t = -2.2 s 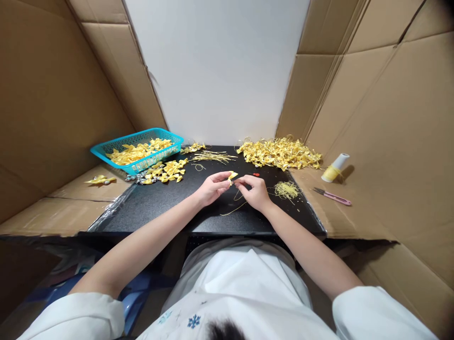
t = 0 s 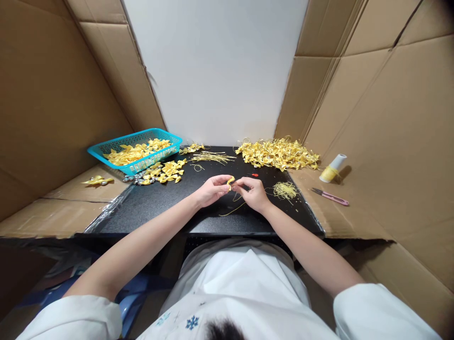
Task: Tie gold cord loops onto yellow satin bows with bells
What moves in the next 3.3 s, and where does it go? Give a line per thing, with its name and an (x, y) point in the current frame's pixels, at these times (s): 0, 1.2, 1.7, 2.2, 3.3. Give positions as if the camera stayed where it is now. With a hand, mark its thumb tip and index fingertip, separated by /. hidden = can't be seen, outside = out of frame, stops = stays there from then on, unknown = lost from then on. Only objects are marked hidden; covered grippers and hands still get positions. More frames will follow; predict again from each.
gold cord piece: (236, 198) (235, 199) (235, 199) (235, 198) (239, 188)
right hand: (232, 187)/(231, 189) (232, 187)/(232, 191) (232, 185)/(233, 190) (233, 183)/(232, 187) (269, 139)/(263, 144)

